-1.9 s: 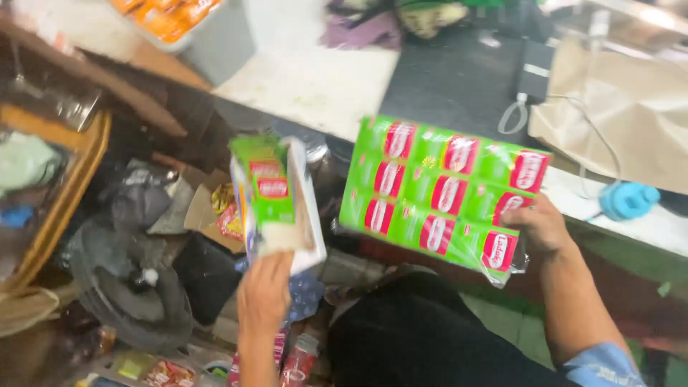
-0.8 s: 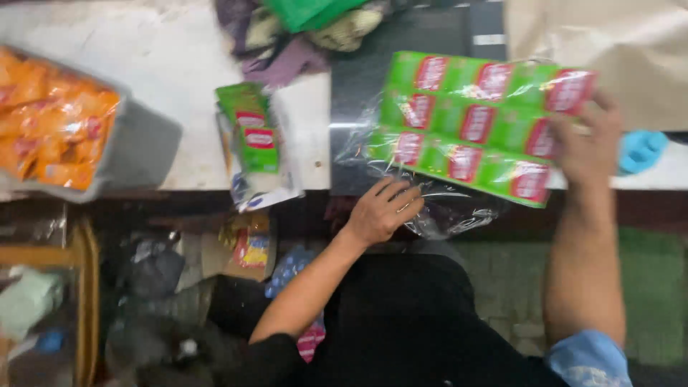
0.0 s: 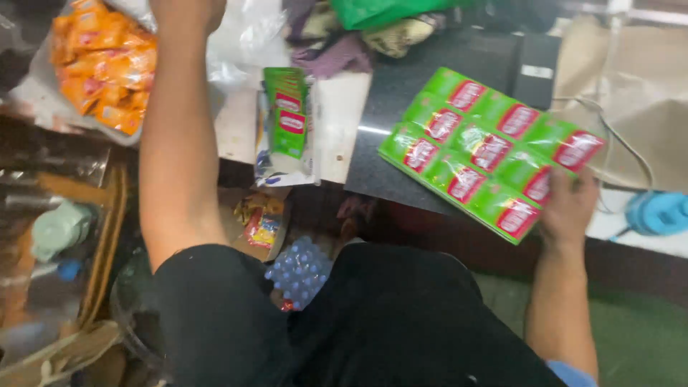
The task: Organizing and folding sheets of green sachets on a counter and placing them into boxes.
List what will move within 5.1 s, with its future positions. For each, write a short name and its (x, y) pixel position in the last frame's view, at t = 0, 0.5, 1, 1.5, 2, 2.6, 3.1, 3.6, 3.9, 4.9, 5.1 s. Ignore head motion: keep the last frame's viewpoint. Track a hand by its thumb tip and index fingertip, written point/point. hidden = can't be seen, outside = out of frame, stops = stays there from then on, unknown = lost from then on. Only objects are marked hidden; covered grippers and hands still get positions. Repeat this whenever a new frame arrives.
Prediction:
large sheet of green sachets: (487, 151) (485, 156) (504, 163) (502, 169) (529, 173) (619, 136) (687, 71) (572, 114) (539, 141) (558, 152) (557, 157)
clear plastic wrapper: (239, 41) (224, 47) stops
left hand: (238, 35)/outside (435, 164)/(407, 118) (444, 201)/(421, 149) (442, 208)/(436, 174) (472, 100)/(467, 98) outside outside (397, 28)/(385, 40) (399, 103)/(395, 103) (434, 115)/(425, 104) (423, 117)/(416, 111)
right hand: (554, 172)/(558, 160) (523, 195)/(576, 175) (573, 189)/(599, 167) (593, 171)/(585, 143) (640, 199)/(612, 149) outside unknown

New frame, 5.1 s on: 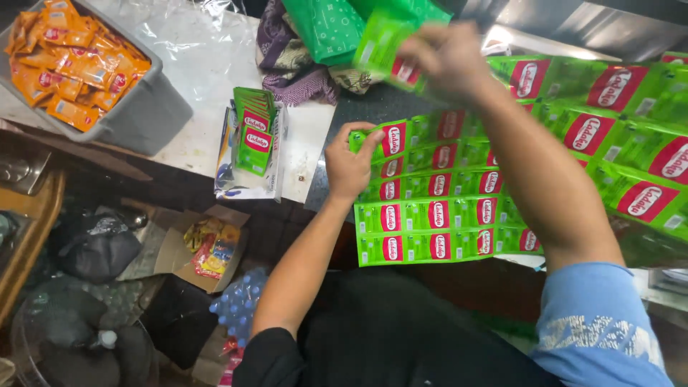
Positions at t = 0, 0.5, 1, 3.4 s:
large sheet of green sachets: (489, 177) (488, 180) (500, 183) (475, 154)
strip of green sachets: (505, 73) (497, 78) (586, 81) (432, 3)
left hand: (380, 135)/(375, 131) (350, 111)/(342, 103) (470, 161)/(430, 98) (499, 100)/(501, 50)
right hand: (401, 50)/(410, 62) (461, 101)/(498, 67) (456, 75)/(483, 69) outside/(514, 21)

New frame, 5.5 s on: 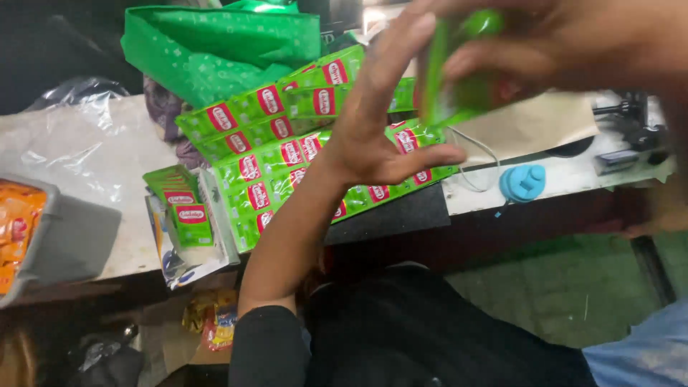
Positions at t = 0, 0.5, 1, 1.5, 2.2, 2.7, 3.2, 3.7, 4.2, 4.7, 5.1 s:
strip of green sachets: (462, 70) (355, 183) (347, 194) (351, 199) (353, 199) (356, 205) (357, 207) (337, 200) (343, 203) (367, 214) (350, 207)
left hand: (451, 136)/(410, 29) (292, 177)/(293, 155) (352, 193)/(353, 166) (366, 190)/(365, 184) (397, 196)/(402, 176) (363, 190)/(359, 178) (369, 180)/(367, 183) (357, 169)/(358, 173) (411, 219)/(404, 154) (373, 188)/(367, 202) (352, 175)/(349, 195)
right hand: (422, 93)/(390, 61) (383, 163)/(378, 151) (370, 197)/(375, 166) (367, 188)/(375, 189) (378, 151)/(369, 189) (387, 196)/(377, 200) (384, 195)/(377, 199) (393, 178)/(388, 188) (385, 206)/(376, 206) (391, 209)/(384, 221) (396, 198)/(380, 207)

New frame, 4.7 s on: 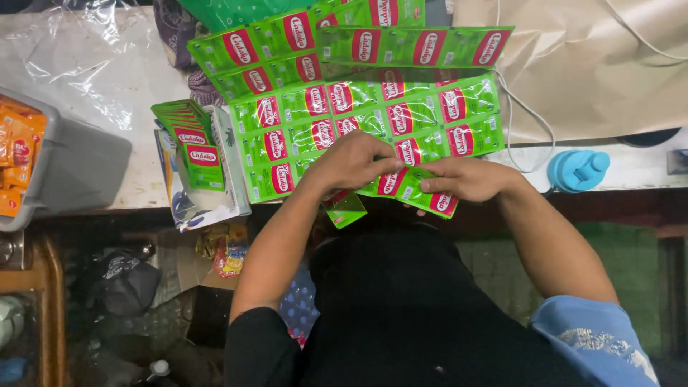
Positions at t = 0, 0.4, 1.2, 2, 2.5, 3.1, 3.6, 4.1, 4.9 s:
strip of green sachets: (392, 188) (374, 177) (419, 209) (390, 214) (355, 168) (387, 148) (380, 162) (378, 158) (396, 179)
left hand: (404, 160)/(394, 173) (383, 142)/(375, 164) (422, 217)/(428, 152) (364, 180)/(353, 191) (299, 164)/(260, 148) (448, 189)/(434, 163) (413, 156)/(392, 157) (405, 132)/(383, 133) (421, 159)/(392, 151)
right hand: (420, 187)/(409, 197) (429, 174)/(408, 180) (422, 204)/(407, 209) (426, 200)/(400, 209) (433, 185)/(410, 172) (452, 149)/(417, 174) (411, 189)/(395, 188) (419, 182)/(401, 183) (412, 195)/(392, 194)

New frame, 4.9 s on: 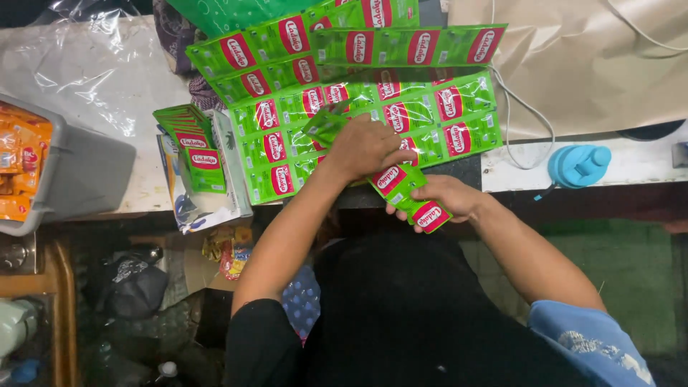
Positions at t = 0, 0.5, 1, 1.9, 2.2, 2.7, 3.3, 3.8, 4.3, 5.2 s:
strip of green sachets: (392, 181) (398, 176) (411, 187) (418, 192) (414, 194) (417, 194) (404, 230) (385, 221) (342, 203) (190, 195)
left hand: (415, 160)/(387, 153) (413, 133)/(394, 143) (419, 160)/(406, 144) (446, 207)/(448, 151) (415, 167)/(391, 151) (410, 158)/(381, 156) (410, 273)/(391, 211) (395, 256)/(367, 188) (362, 229)/(324, 176) (196, 207)/(190, 183)
right hand: (408, 195)/(389, 195) (420, 171)/(397, 183) (414, 186)/(393, 184) (424, 180)/(403, 179) (411, 195)/(390, 186) (433, 161)/(405, 173) (396, 243)/(390, 227) (405, 226)/(375, 211) (348, 227)/(323, 209) (184, 201)/(188, 182)

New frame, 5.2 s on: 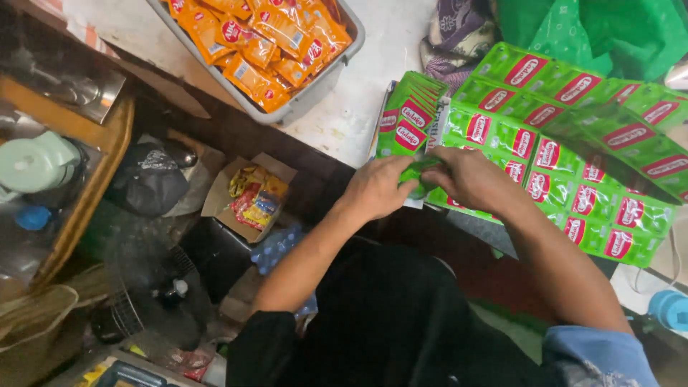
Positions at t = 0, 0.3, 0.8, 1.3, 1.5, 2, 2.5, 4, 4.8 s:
small white box of green sachets: (409, 131) (409, 131) (409, 131) (409, 131) (409, 131) (409, 131) (409, 131) (398, 115) (395, 113)
strip of green sachets: (419, 174) (398, 175) (400, 158) (404, 150) (410, 141) (413, 114) (413, 123) (397, 101) (397, 95)
left hand: (415, 187)/(416, 161) (392, 143)/(396, 122) (377, 137)/(411, 93) (400, 94)/(407, 98) (397, 116)/(411, 116) (418, 146)/(415, 152) (406, 119)/(406, 125) (396, 131)/(397, 129) (393, 136)/(397, 123)
right hand: (425, 181)/(426, 163) (412, 176)/(415, 163) (415, 167)/(414, 145) (422, 156)/(421, 137) (422, 143)/(421, 126) (416, 121)/(430, 89) (414, 148)/(454, 112) (415, 96)/(436, 71) (398, 97)/(414, 60)

